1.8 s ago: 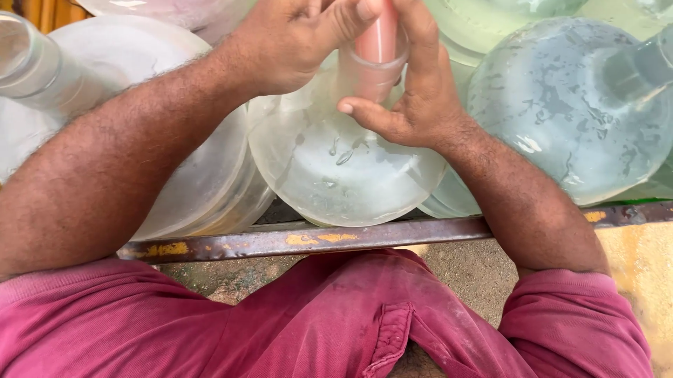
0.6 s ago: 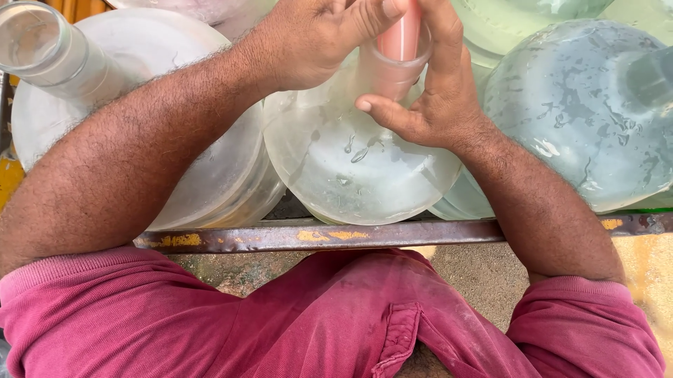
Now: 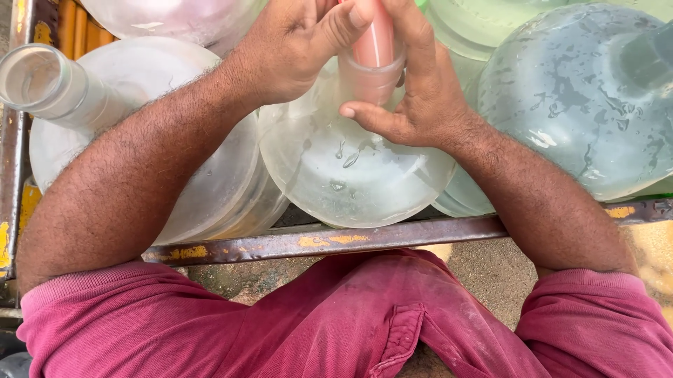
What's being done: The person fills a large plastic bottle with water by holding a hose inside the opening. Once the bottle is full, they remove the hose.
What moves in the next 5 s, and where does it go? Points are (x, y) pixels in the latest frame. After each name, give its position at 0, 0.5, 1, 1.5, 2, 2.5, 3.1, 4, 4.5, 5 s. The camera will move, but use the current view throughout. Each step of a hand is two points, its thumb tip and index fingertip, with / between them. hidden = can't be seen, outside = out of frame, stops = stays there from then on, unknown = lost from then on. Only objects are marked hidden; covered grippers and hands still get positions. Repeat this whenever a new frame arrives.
left hand: (360, 16)/(367, 28) (370, 5)/(371, 25) (361, 10)/(369, 28) (353, 21)/(364, 28) (348, 26)/(368, 25) (352, 26)/(368, 29) (353, 24)/(367, 26) (347, 25)/(359, 30) (343, 28)/(360, 31) (355, 22)/(364, 28)
right hand: (346, 109)/(393, 4) (350, 107)/outside (348, 111)/(396, 0) (340, 114)/(382, 14) (340, 111)/(380, 16) (340, 112)/(382, 15) stops

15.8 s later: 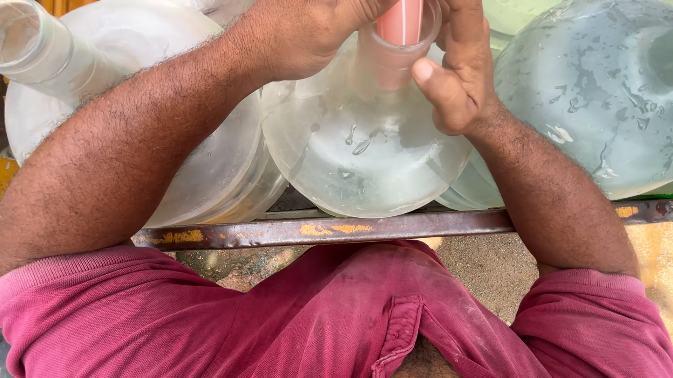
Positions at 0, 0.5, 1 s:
right hand: (424, 71)/outside (408, 89)/outside (387, 104)/outside

